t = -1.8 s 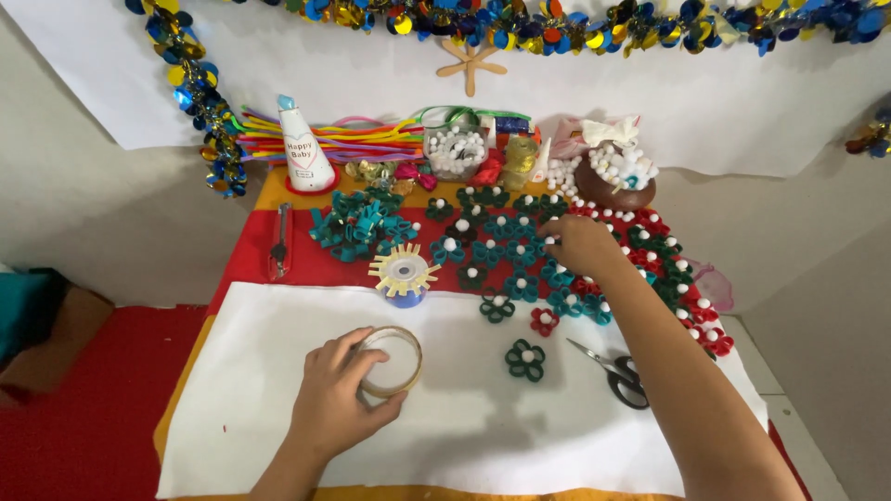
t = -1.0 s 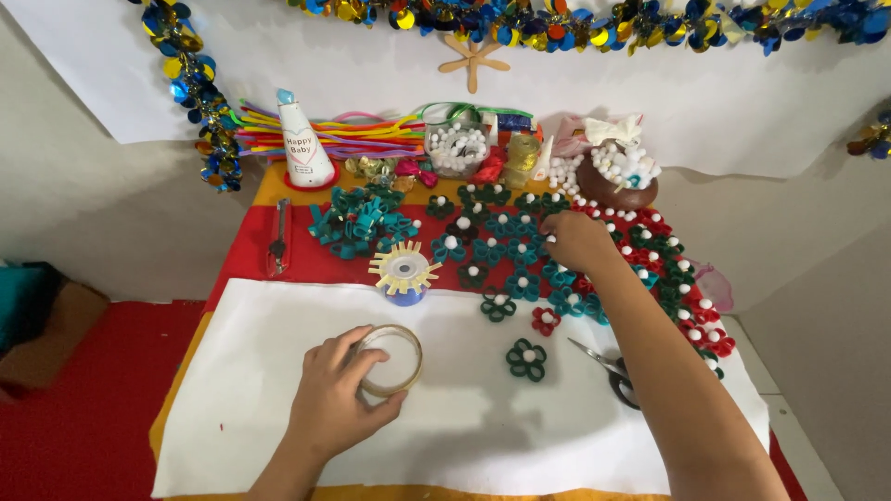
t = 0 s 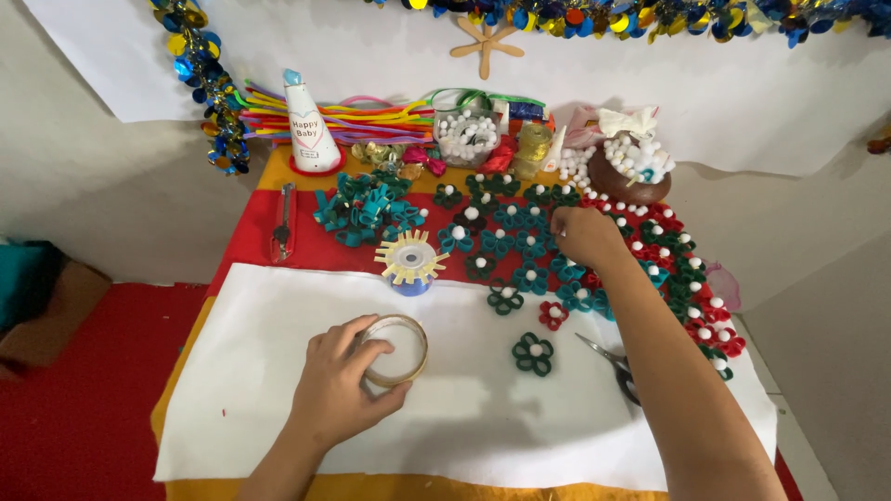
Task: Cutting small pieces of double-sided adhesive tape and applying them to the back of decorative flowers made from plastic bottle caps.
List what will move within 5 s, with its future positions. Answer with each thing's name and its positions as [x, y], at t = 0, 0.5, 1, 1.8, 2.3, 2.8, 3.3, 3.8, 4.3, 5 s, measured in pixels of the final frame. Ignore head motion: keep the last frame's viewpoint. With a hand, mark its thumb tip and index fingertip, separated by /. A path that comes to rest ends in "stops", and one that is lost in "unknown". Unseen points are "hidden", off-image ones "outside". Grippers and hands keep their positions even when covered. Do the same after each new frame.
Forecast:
teal looped flower: hidden hidden hidden [555, 237] [573, 213] [473, 385] [481, 381] stops
dark green looped flower: [532, 354] [532, 354] [532, 354] [532, 354] [532, 354] [532, 354] [532, 354] [532, 353] [538, 341] [568, 222]
left hand: [407, 386]/[389, 354] [407, 385]/[389, 355] [407, 386]/[389, 356] [407, 386]/[390, 357] [407, 385]/[391, 357] [398, 379]/[397, 343] [398, 376]/[393, 343] [395, 373]/[389, 343] stops
right hand: [565, 236]/[555, 233] [567, 236]/[547, 233] [563, 238]/[552, 240] [565, 237]/[549, 240] [594, 213]/[574, 211] [494, 380]/[474, 387] [560, 338]/[557, 320] [537, 359]/[537, 341] [541, 344]/[544, 330] [567, 224]/[573, 223]

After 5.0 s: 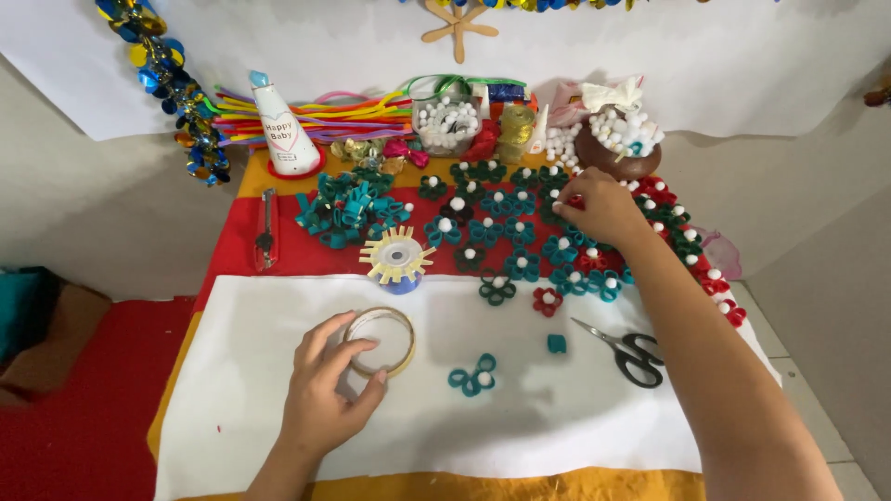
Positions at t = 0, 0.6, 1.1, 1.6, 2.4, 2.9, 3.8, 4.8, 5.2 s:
dark green looped flower: [557, 205] [551, 222] stops
small teal petal loop: [557, 344] [557, 344] [557, 344] [557, 344] [534, 356] [492, 340] [489, 351] stops
left hand: [382, 372]/[376, 348] [381, 368]/[379, 346] [387, 368]/[382, 344] [378, 337]/[378, 320] [487, 416]/[450, 352] [485, 412]/[466, 349] [470, 395]/[469, 382] [466, 399]/[469, 367] [471, 398]/[473, 363]
right hand: [557, 207]/[562, 205] [654, 355]/[640, 379] unknown

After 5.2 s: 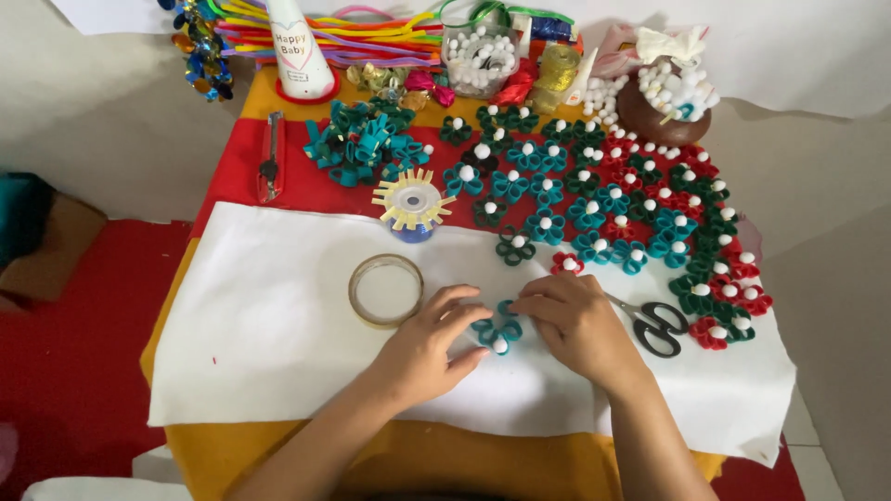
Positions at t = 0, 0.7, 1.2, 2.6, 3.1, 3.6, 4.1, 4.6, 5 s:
roll of double-sided tape: [386, 289] [386, 289] [386, 289] [386, 289] [386, 289] [386, 289] [386, 289] [369, 286] [363, 273]
small white pom-pom: [500, 345] [500, 345] [500, 345] [501, 338] [533, 333] [619, 320] stops
black-handled scissors: [649, 321] [649, 321] [649, 321] [649, 321] [649, 321] [646, 315] [649, 324] [663, 344] [665, 329]
right hand: [536, 306]/[517, 310] [508, 307]/[505, 306] [511, 301]/[499, 301] [501, 347]/[496, 333] [528, 344]/[539, 328] [644, 317]/[651, 314] [663, 350]/[676, 324] [667, 362]/[678, 336] [664, 343]/[676, 328]

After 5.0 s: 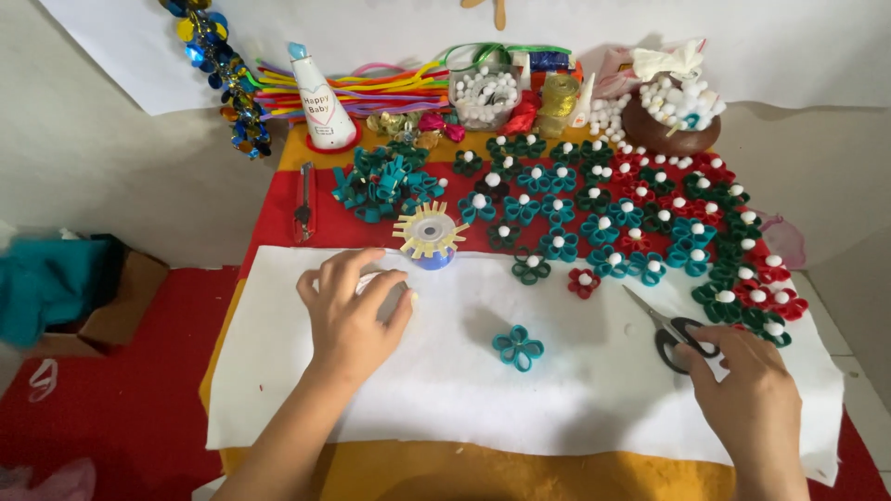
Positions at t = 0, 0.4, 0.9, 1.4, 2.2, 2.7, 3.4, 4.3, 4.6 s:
small piece of yellow tape: hidden hidden hidden hidden [427, 230] [525, 370] [560, 363] [533, 370] [534, 350]
left hand: [405, 289]/[402, 281] [410, 253]/[414, 253] [410, 242]/[415, 246] [424, 253]/[420, 254] [426, 240]/[427, 233] [527, 369]/[519, 354] [528, 386]/[523, 374] [519, 386]/[538, 357] [508, 375]/[536, 355]
right hand: [688, 352]/[699, 336] [621, 353]/[622, 337] [629, 360]/[632, 348] [611, 371]/[611, 363] [599, 379]/[594, 377] [539, 401]/[539, 382] [577, 373]/[575, 367] [538, 390]/[537, 369] [561, 378]/[559, 362]

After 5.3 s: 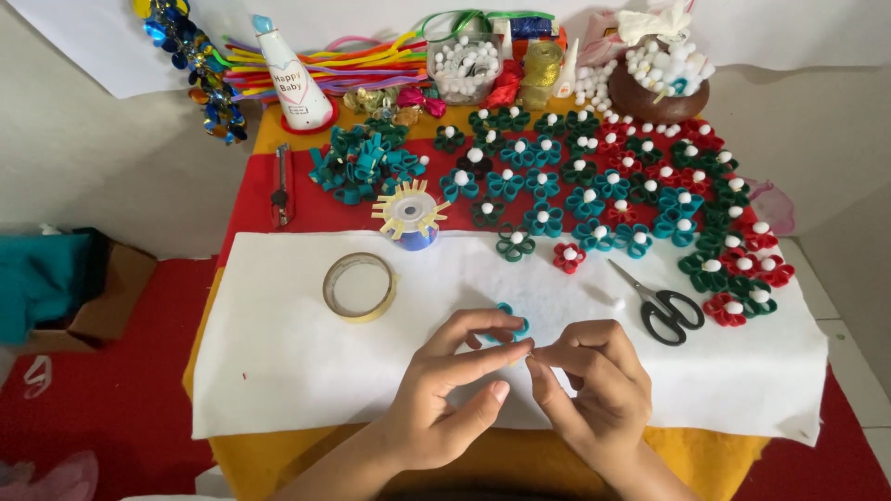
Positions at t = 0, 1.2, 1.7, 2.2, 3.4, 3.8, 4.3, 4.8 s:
small piece of yellow tape: [529, 351] [522, 364] [508, 349] [511, 352] stops
left hand: [501, 383]/[529, 350] [510, 375]/[511, 363] [502, 353]/[505, 347] [500, 352]/[505, 346] [513, 369]/[507, 366] stops
right hand: [534, 361]/[539, 357] [531, 374]/[531, 373] [528, 372]/[523, 358] [542, 346]/[528, 341] [522, 363]/[519, 364] [526, 358]/[523, 361] [531, 358]/[529, 363] [525, 359]/[522, 363]

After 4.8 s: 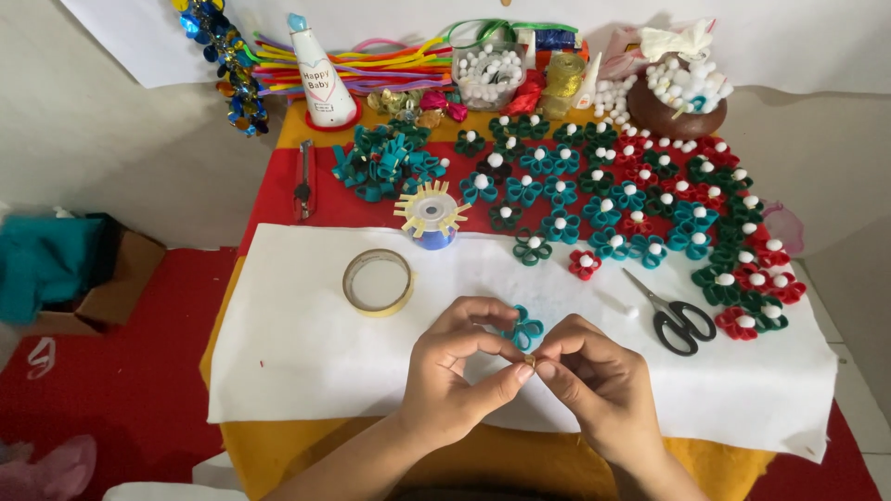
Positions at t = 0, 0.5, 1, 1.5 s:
small piece of yellow tape: [530, 360] [529, 359] [533, 354] [553, 345]
left hand: [529, 369]/[526, 363] [529, 370]/[526, 364] [532, 364]/[529, 353] [525, 341]/[526, 340]
right hand: [541, 364]/[537, 368] [539, 358]/[536, 364] [547, 357]/[545, 360] [559, 352]/[556, 354]

